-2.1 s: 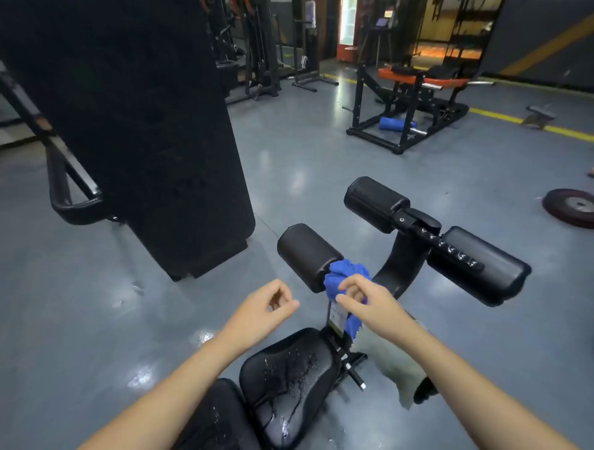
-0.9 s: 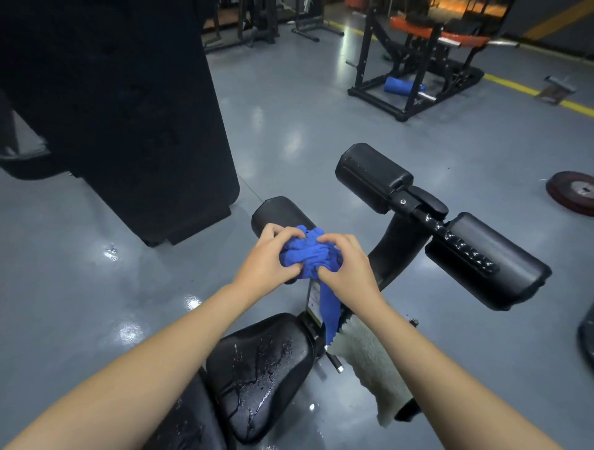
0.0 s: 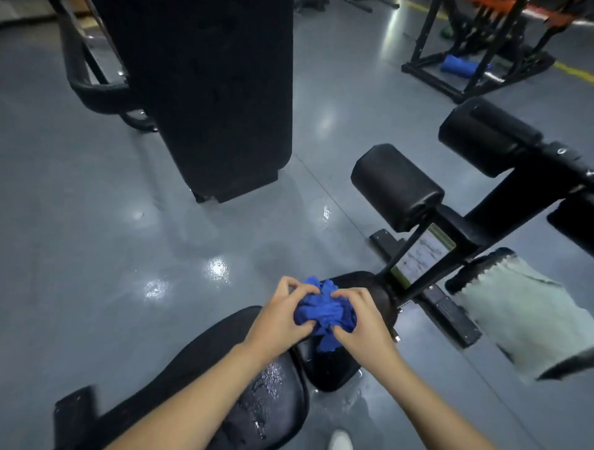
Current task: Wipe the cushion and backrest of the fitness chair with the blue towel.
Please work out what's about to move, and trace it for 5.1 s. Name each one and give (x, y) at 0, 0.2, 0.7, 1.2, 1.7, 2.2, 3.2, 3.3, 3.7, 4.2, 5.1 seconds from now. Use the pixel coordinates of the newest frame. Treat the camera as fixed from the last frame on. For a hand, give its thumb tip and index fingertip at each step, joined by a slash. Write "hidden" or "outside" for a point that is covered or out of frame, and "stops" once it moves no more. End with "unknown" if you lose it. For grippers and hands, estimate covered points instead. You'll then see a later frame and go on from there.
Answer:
blue towel: (325, 311) (320, 338) (312, 356) (300, 360) (310, 376) (320, 373) (311, 370) (307, 365) (305, 363) (322, 375) (345, 356)
left hand: (311, 324)/(319, 295) (310, 349)/(316, 326) (311, 370)/(315, 345) (284, 370)/(292, 350) (291, 420)/(290, 397) (305, 425)/(305, 402) stops
right hand: (334, 329)/(330, 300) (330, 355)/(326, 330) (307, 387)/(311, 336) (299, 374)/(292, 343) (308, 392)/(309, 363) (318, 380)/(322, 356) (306, 381)/(310, 354) (301, 373)/(304, 347) (297, 364)/(298, 338) (325, 382)/(323, 361) (344, 367)/(349, 345)

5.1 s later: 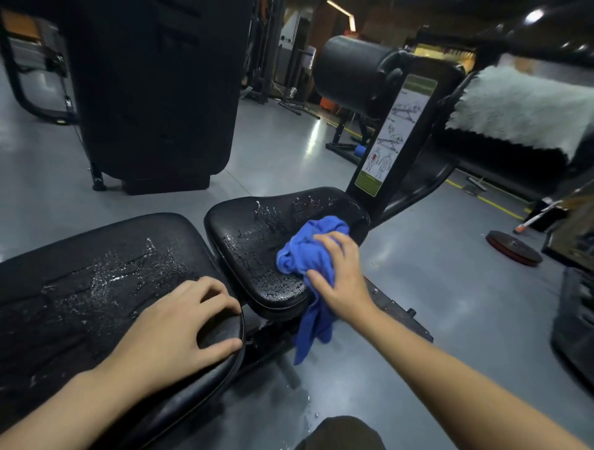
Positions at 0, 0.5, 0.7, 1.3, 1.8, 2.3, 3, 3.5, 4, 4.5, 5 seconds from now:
blue towel: (308, 260) (319, 251) (334, 235) (337, 222) (339, 221) (341, 223) (329, 222) (311, 240) (305, 219) (293, 243) (278, 238)
right hand: (308, 270)/(315, 239) (321, 259)/(325, 227) (331, 228)/(341, 202) (311, 189)/(321, 171) (320, 194)/(328, 174) (321, 198)/(337, 185) (291, 196)/(291, 185) (278, 214)/(281, 191) (259, 187)/(270, 189) (255, 214)/(258, 191) (230, 211)/(234, 191)

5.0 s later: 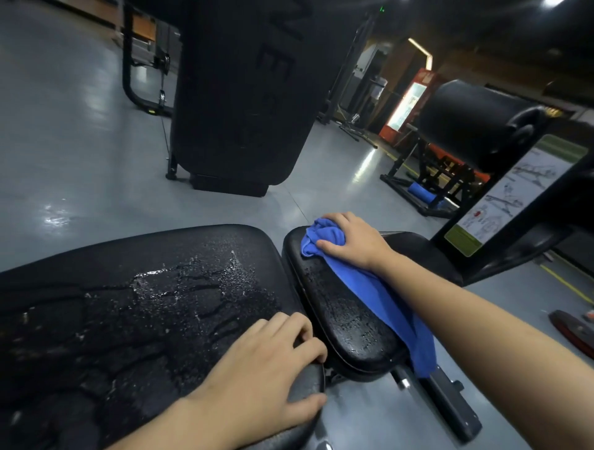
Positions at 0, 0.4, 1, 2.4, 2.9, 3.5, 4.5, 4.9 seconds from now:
blue towel: (360, 281) (322, 268) (328, 306) (337, 334) (409, 316) (435, 288) (387, 303) (419, 276)
left hand: (330, 403)/(323, 365) (329, 400)/(323, 358) (330, 406)/(324, 363) (327, 407)/(302, 365) (328, 407)/(304, 368) stops
right hand: (318, 241)/(321, 219) (288, 238)/(290, 218) (317, 321)/(316, 281) (325, 327)/(330, 290) (415, 325)/(412, 291) (438, 274)/(440, 256) (392, 294)/(391, 274) (413, 245)/(419, 233)

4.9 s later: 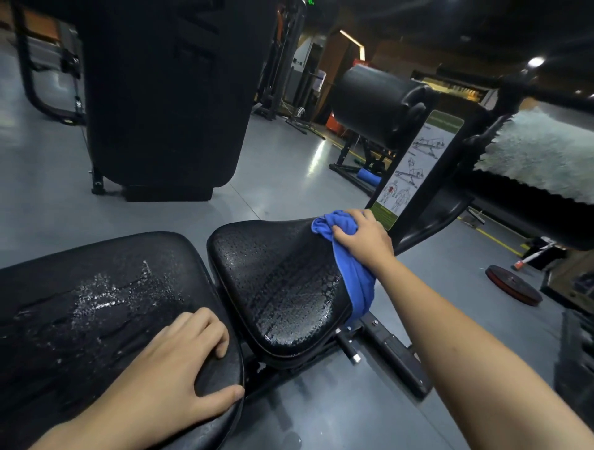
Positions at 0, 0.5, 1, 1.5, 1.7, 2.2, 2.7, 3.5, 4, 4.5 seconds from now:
blue towel: (345, 255) (313, 250) (248, 275) (289, 290) (325, 266) (327, 259) (250, 274) (174, 341) (154, 355) (180, 310)
left hand: (246, 401)/(218, 366) (246, 398)/(216, 361) (243, 397)/(215, 360) (243, 400)/(216, 364) (242, 398)/(217, 361) (241, 398)/(217, 360) (240, 397)/(217, 363) outside/(107, 396) (79, 447)/(90, 387) (63, 444)/(78, 382)
right hand: (334, 226)/(341, 214) (286, 215)/(293, 207) (216, 254)/(218, 231) (281, 279)/(278, 253) (319, 254)/(317, 232) (304, 225)/(311, 209) (233, 254)/(231, 231) (164, 376)/(167, 322) (133, 377)/(150, 325) (108, 243)/(129, 225)

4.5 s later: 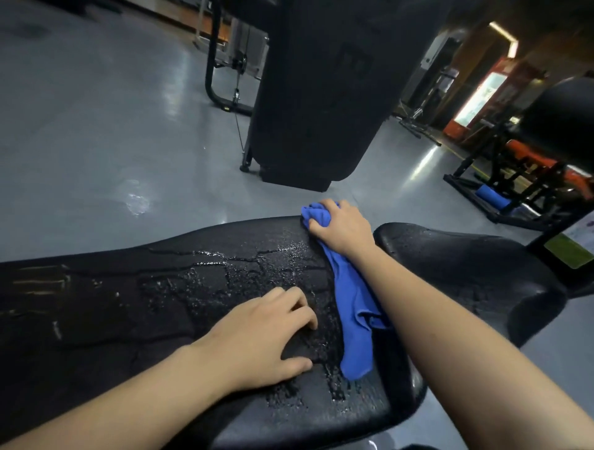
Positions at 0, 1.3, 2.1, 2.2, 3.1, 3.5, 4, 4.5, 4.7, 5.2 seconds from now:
blue towel: (349, 288) (365, 352) (304, 373) (309, 378) (323, 381) (363, 368) (343, 302) (252, 264) (191, 267) (260, 268)
left hand: (319, 361)/(320, 321) (310, 361)/(316, 328) (278, 367)/(283, 330) (277, 370)/(282, 330) (281, 370)/(282, 331) (280, 369)/(284, 328) (236, 344)/(241, 314) (186, 328)/(193, 301) stops
right hand: (309, 219)/(319, 208) (371, 340)/(369, 303) (297, 397)/(304, 348) (311, 397)/(314, 348) (315, 409)/(319, 353) (351, 336)/(350, 296) (312, 233)/(320, 217) (205, 225)/(217, 214) (145, 241)/(164, 229) (248, 224)/(257, 215)

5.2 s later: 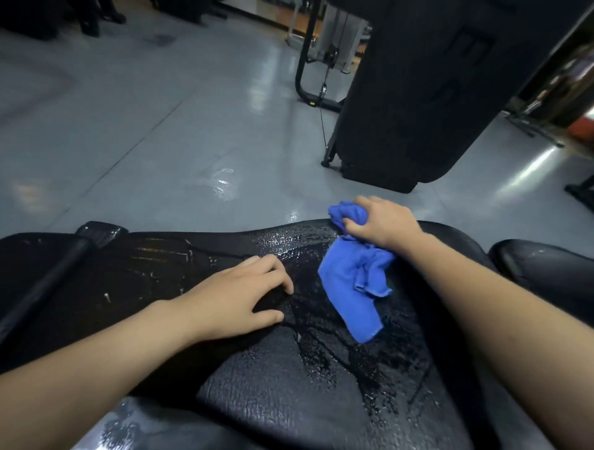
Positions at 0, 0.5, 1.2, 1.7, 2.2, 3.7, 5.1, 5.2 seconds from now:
blue towel: (353, 269) (373, 264) (317, 280) (371, 356) (320, 404) (354, 408) (269, 391) (234, 383)
left hand: (287, 317)/(293, 293) (270, 322)/(278, 296) (236, 328)/(245, 297) (237, 333)/(247, 304) (239, 341)/(249, 313) (188, 363)/(204, 318) (146, 357)/(168, 307) (142, 357)/(165, 308)
right hand: (346, 222)/(355, 213) (348, 218)/(359, 210) (302, 243)/(303, 217) (361, 352)/(362, 306) (307, 438)/(328, 363) outside/(345, 369) outside/(274, 364) (207, 438)/(241, 350)

